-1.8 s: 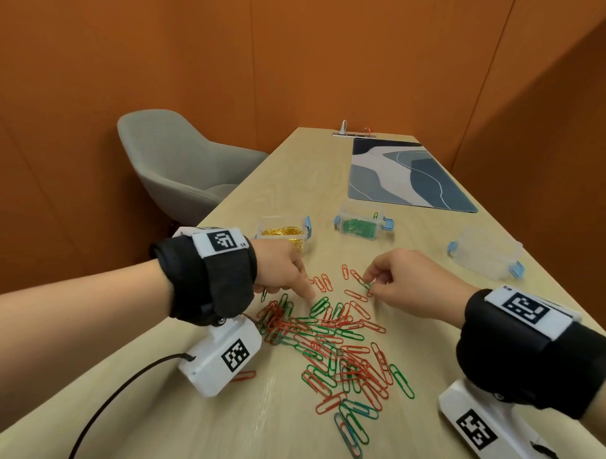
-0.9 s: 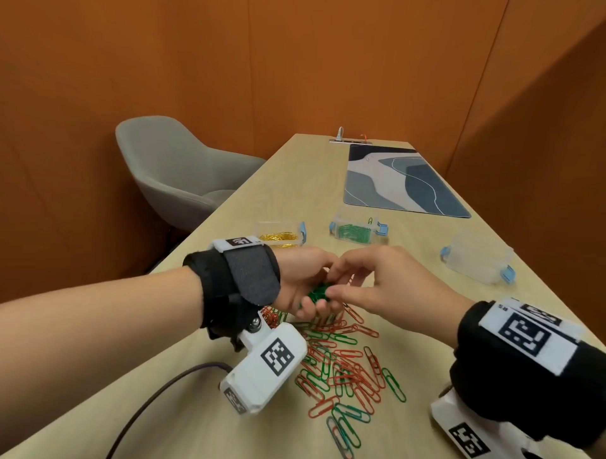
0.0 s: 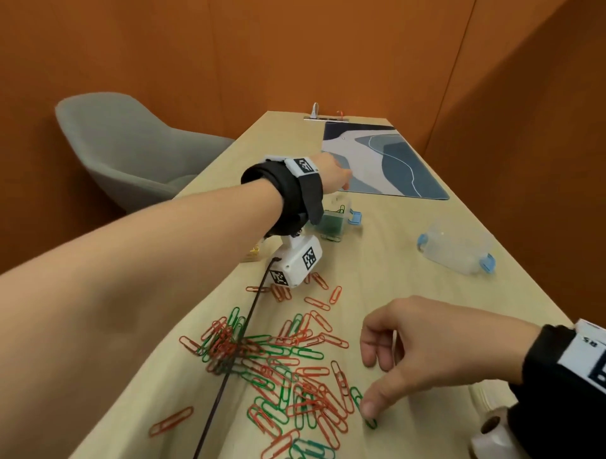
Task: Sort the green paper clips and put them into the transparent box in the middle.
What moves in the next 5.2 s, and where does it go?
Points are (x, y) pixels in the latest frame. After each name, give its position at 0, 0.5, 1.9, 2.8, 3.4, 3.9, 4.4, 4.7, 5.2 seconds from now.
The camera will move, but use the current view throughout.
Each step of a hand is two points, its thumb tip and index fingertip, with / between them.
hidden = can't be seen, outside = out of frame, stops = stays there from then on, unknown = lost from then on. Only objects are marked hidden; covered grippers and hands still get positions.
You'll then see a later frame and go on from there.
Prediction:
green paper clip: (363, 407) (377, 412) hidden hidden hidden hidden hidden hidden hidden
left hand: (348, 174)/(343, 189) (320, 222)/(326, 224) (237, 295)/(231, 321) outside (270, 424)/(247, 437) (242, 357)/(221, 363) (259, 390)/(253, 380) (251, 341)/(230, 364) (279, 339)/(297, 393)
right hand: (352, 417)/(365, 368) (341, 415)/(344, 398) (277, 408)/(302, 395) outside/(315, 447) (302, 413)/(324, 425) (292, 370)/(305, 383) (309, 365)/(304, 381) (298, 365)/(295, 380) (270, 401)/(268, 403)

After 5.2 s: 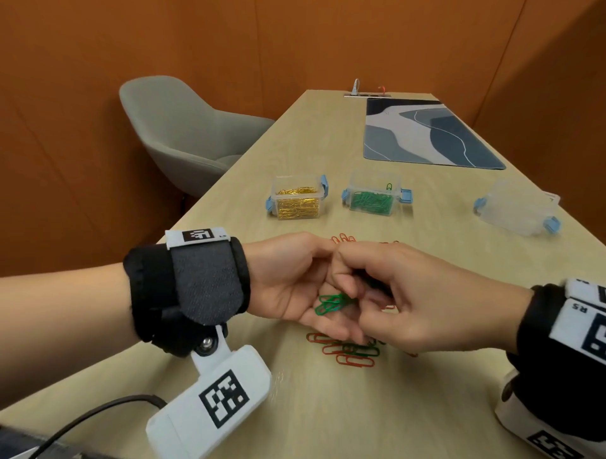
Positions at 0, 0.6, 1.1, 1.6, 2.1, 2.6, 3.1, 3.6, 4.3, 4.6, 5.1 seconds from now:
bunch of green paper clips: (332, 303) (313, 287) (299, 276) (305, 272) (302, 278) (300, 284) (286, 288) (288, 283) (291, 275) (292, 272) (280, 279)
left hand: (356, 267)/(380, 304) (348, 271)/(341, 291) (334, 312)/(321, 300) (331, 282)/(314, 291) (332, 261)/(332, 291) (305, 275)/(328, 287) (326, 252)/(328, 289) (321, 313)/(315, 305) (324, 268)/(297, 290) (321, 279)/(305, 282) (309, 352)/(300, 327)
right hand: (355, 310)/(361, 304) (370, 323)/(360, 312) (371, 316)/(359, 303) (361, 312)/(345, 306) (361, 313)/(362, 319) (363, 324)/(364, 323) (336, 296)/(329, 288) (347, 351)/(347, 329) (344, 309)/(335, 309) (340, 319)/(333, 316) (350, 315)/(355, 316)

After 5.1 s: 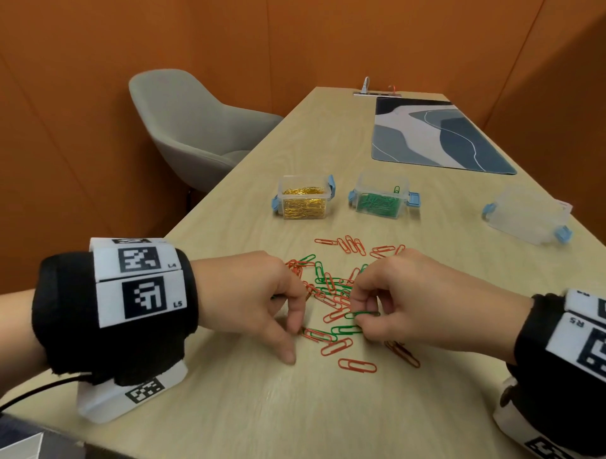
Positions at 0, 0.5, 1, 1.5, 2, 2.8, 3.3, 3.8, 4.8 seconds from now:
bunch of green paper clips: (284, 280) (272, 287) hidden hidden hidden (272, 234) hidden hidden (286, 240)
left hand: (311, 354)/(303, 329) (309, 338)/(304, 326) (325, 337)/(320, 324) (312, 317)/(303, 314) (328, 339)/(319, 334) (310, 213)/(298, 231) (323, 244)/(312, 248) (320, 242)/(301, 256) (313, 272)/(311, 266)
right hand: (354, 318)/(359, 320) (352, 319)/(355, 321) (352, 329)/(355, 330) (356, 327)/(366, 330) (361, 313)/(371, 316) (343, 273)/(341, 265) (336, 269)/(324, 266) (336, 263)/(337, 271) (331, 268)/(333, 272)

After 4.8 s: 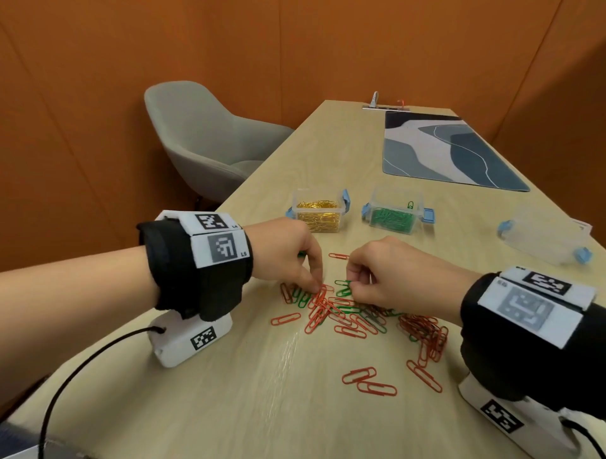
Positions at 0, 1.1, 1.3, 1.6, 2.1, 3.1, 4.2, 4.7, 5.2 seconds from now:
bunch of green paper clips: (302, 255) hidden hidden hidden (291, 282) (297, 278) (319, 289) (319, 284) (307, 284)
small bunch of green paper clips: (344, 288) (344, 291) (343, 286) (346, 305) (350, 305) (351, 306) (360, 285) (360, 285) (357, 258)
green paper clip: hidden hidden hidden hidden hidden hidden (346, 327) (345, 313) (344, 350)
left hand: (329, 288)/(326, 281) (325, 294)/(317, 286) (321, 291)/(314, 285) (312, 290)/(296, 296) (311, 263)/(296, 278) (323, 308)/(328, 304) (343, 317)/(342, 314) (348, 315)/(342, 304) (320, 260)/(316, 269)
right hand: (347, 284)/(348, 289) (346, 290)/(350, 293) (354, 289)/(343, 289) (347, 306)/(343, 303) (349, 310)/(349, 305) (347, 311)/(353, 308) (357, 293)/(368, 293) (358, 290)/(370, 293) (353, 265)/(357, 272)

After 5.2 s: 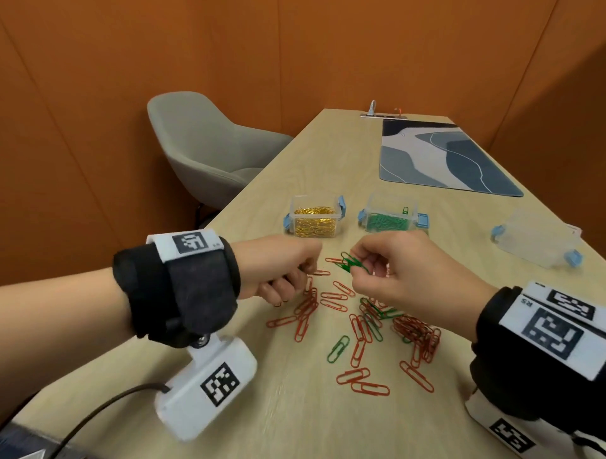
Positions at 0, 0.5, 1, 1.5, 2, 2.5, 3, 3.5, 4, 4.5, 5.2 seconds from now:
bunch of green paper clips: (303, 288) (291, 288) hidden hidden hidden (335, 288) (312, 294) (318, 293) (362, 282) (386, 186) hidden
green paper clip: (338, 349) (338, 349) (336, 345) (362, 279) (371, 283) (349, 266) hidden hidden hidden hidden hidden
left hand: (316, 264)/(312, 273) (318, 257)/(327, 287) (299, 272)/(299, 284) (296, 286)/(302, 287) (304, 294)/(290, 295) (353, 266)/(358, 279) (347, 342)/(337, 337) (341, 294)/(326, 305) (383, 265)/(389, 278) (397, 170)/(404, 185) (353, 282)/(359, 277)
right hand: (346, 269)/(351, 275) (316, 291)/(315, 283) (331, 339)/(336, 343) (364, 275)/(350, 273) (366, 281)/(365, 282) (349, 273)/(347, 271) (369, 308)/(374, 303) (373, 278)/(372, 280) (376, 265)/(367, 266) (412, 294)/(416, 298) (392, 272)/(378, 274)

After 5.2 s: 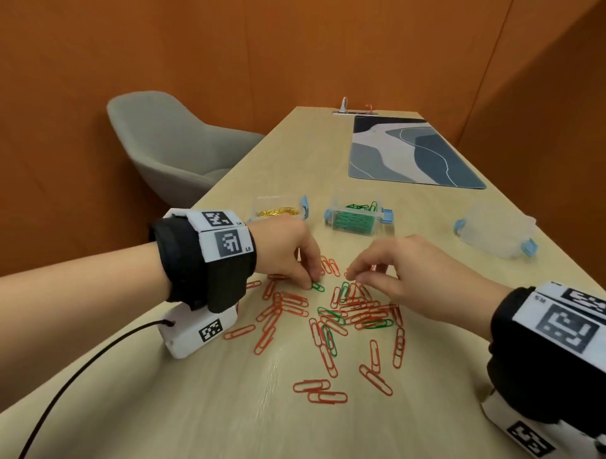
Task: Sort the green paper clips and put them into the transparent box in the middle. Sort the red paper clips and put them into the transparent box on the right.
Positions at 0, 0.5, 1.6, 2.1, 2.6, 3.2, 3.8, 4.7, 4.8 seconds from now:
bunch of green paper clips: hidden (328, 271) hidden (306, 271) (305, 267) (304, 261) (324, 291) hidden hidden
green paper clip: (378, 324) (378, 324) (378, 324) (378, 324) (370, 327) (379, 327) (360, 303) hidden hidden
left hand: (315, 285)/(322, 279) (327, 272)/(335, 278) (332, 261)/(319, 281) (319, 263)/(335, 277) (350, 337)/(347, 335) (323, 261)/(307, 264) (339, 281)/(350, 289) (375, 160)/(376, 180) (385, 165)/(385, 191)
right hand: (352, 273)/(339, 276) (345, 290)/(344, 291) (365, 293)/(363, 306) (380, 309)/(386, 319) (365, 322)/(364, 315) (361, 290)/(361, 289) (361, 317)/(373, 318) (375, 303)/(384, 272) (382, 354)/(388, 268)

